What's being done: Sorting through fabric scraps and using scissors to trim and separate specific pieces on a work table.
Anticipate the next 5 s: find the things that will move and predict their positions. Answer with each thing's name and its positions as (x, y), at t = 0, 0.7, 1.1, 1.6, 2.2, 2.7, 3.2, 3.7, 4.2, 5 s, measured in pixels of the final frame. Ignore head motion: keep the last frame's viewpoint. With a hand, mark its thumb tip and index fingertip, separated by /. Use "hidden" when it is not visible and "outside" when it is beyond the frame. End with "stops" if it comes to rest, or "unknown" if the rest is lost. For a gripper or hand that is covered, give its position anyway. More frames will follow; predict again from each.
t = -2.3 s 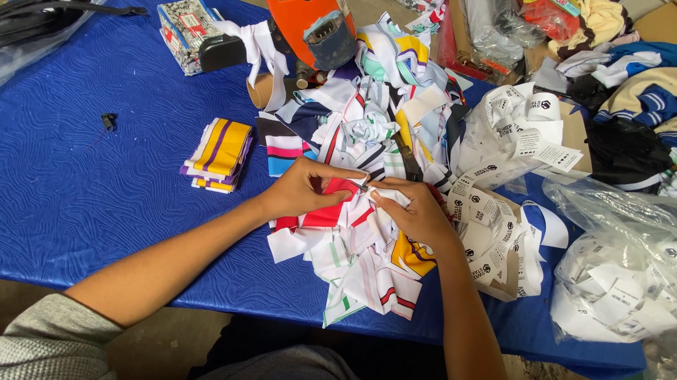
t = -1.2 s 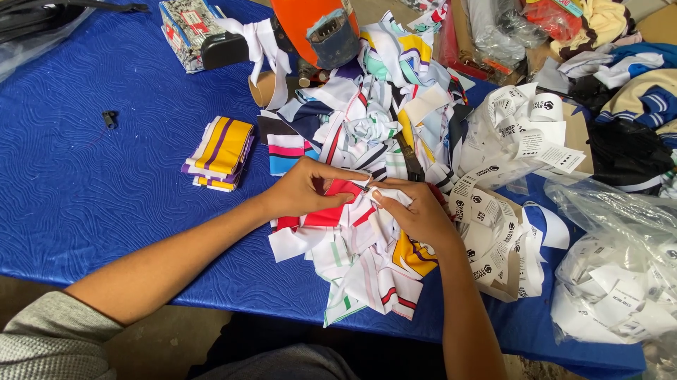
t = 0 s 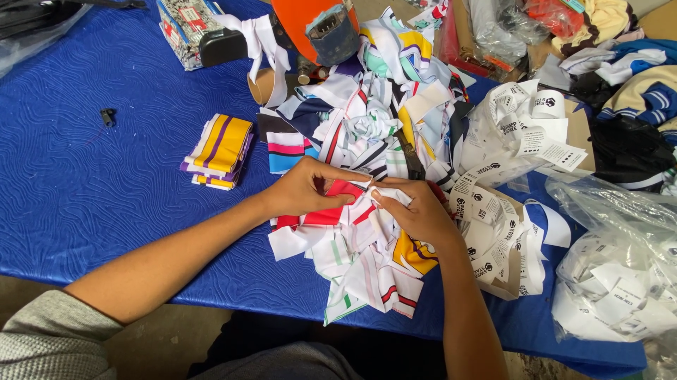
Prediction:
left hand: (353, 201)/(370, 176) (355, 206)/(372, 178) (352, 189)/(363, 159) (353, 192)/(364, 171) stops

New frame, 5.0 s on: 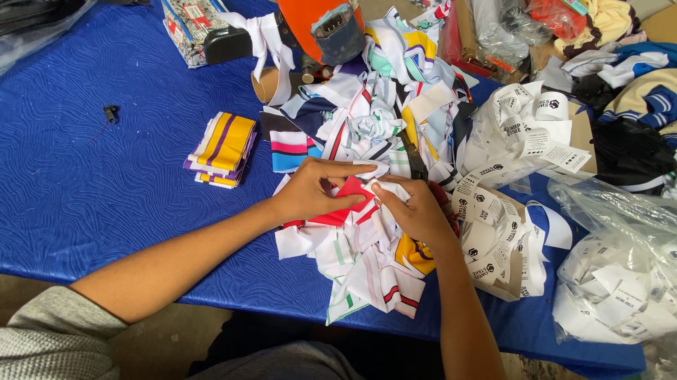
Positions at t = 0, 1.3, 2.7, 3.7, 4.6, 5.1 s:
white fabric scrap: (394, 192) (392, 191) (420, 257) (392, 194) (392, 197) (397, 196)
right hand: (376, 186)/(368, 184) (369, 185)/(365, 186) (406, 240)/(394, 241) (369, 180)/(373, 211) (373, 192)/(374, 209) (376, 191)/(380, 174)

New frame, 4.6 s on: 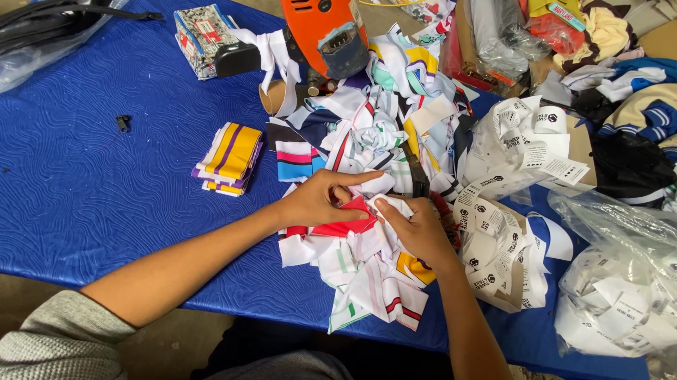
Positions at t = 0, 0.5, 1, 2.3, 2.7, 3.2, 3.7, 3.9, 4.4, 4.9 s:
red and white fabric strip: (349, 220) (348, 217) (344, 217) (393, 189) (374, 192) (400, 177) (376, 187) (373, 177) (375, 180) (369, 195)
small metal thread snips: hidden (395, 190) (472, 171) (496, 182) (404, 201) (519, 193) (426, 203) (397, 211) (413, 208) (426, 192)
white fabric scrap: (395, 207) (399, 206) (460, 190) (476, 196) (394, 222) (483, 200) (414, 211) (384, 223) (395, 223) (411, 210)
left hand: (363, 218)/(379, 174) (367, 208)/(372, 174) (367, 206)/(375, 197) (365, 207)/(372, 200) (369, 207)/(383, 204) (354, 193)/(371, 181) (364, 189)/(371, 179) (362, 190)/(372, 159) (365, 193)/(373, 153) (363, 184)/(383, 194)
right hand: (376, 202)/(377, 219) (379, 201)/(382, 185) (443, 174)/(447, 186) (449, 179)/(454, 184) (375, 207)/(394, 214) (460, 178)/(477, 198) (403, 187)/(416, 202) (366, 209)/(390, 218) (373, 205)/(398, 217) (389, 194)/(409, 204)

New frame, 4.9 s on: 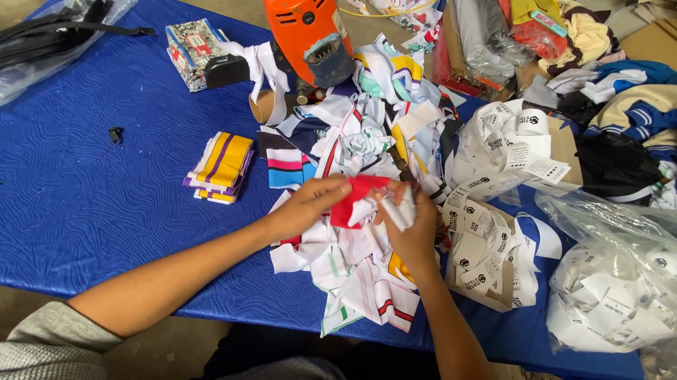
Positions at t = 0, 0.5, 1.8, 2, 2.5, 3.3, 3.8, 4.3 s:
red and white fabric strip: (358, 197) (338, 176) (350, 175) (361, 185) (365, 182) (352, 178) (363, 186) (353, 183)
small metal thread snips: (413, 193) (384, 207) (392, 202) (418, 192) (429, 191) (395, 205) (435, 190) (440, 190)
white fabric scrap: (399, 211) (376, 223) (378, 215) (399, 211) (419, 200) (382, 220) (416, 203) (423, 200)
left hand: (352, 187)/(372, 196) (327, 154)/(345, 142) (347, 181)/(355, 150) (359, 198)/(359, 159) (350, 193)/(354, 170) (346, 180)/(335, 141) (331, 161)/(338, 200) (329, 149)/(316, 155)
right hand: (378, 196)/(396, 205) (353, 213)/(375, 217) (357, 205)/(380, 212) (369, 196)/(393, 211) (403, 181)/(412, 197) (357, 205)/(378, 214) (392, 187)/(405, 203) (403, 182)/(407, 200)

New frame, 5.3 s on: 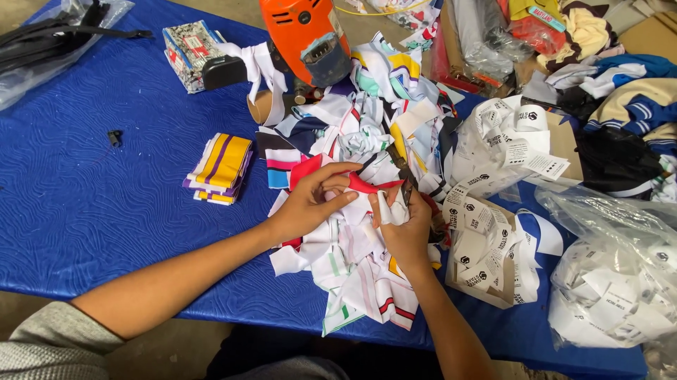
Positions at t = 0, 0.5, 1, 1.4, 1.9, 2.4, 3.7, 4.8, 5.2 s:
small metal thread snips: (406, 194) (372, 190) (368, 198) (375, 199) (376, 200) (379, 206) (370, 212) stops
white fabric scrap: (392, 210) (386, 209) (391, 209) (400, 210) (400, 210) (403, 215) (389, 223) stops
left hand: (356, 197)/(365, 167) (342, 186)/(353, 172) (346, 189)/(355, 164) (346, 187)/(351, 170) (342, 198)/(349, 176) (351, 200)/(362, 183) (355, 215)/(370, 195) stops
right hand: (371, 195)/(385, 207) (378, 190)/(377, 197) (376, 202)/(364, 201) (382, 204)/(372, 196) (386, 207)/(375, 204) (390, 214)/(375, 203) (377, 220)/(366, 213) (373, 217)/(359, 214) (373, 218)/(360, 215)

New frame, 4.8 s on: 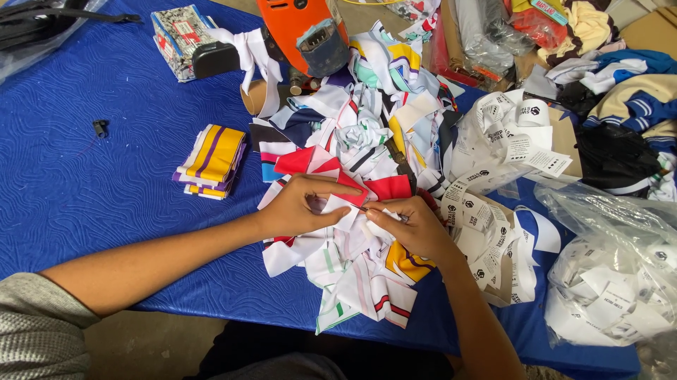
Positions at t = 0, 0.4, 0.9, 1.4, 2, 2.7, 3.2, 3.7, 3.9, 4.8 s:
right hand: (368, 212)/(354, 210) (369, 214)/(355, 211) (367, 215)/(355, 211) (366, 216)/(355, 211) (365, 214)/(352, 209) (365, 216)/(353, 214) (364, 216)/(353, 218) (361, 214)/(350, 220) (362, 215)/(351, 223) (358, 214)/(346, 223)

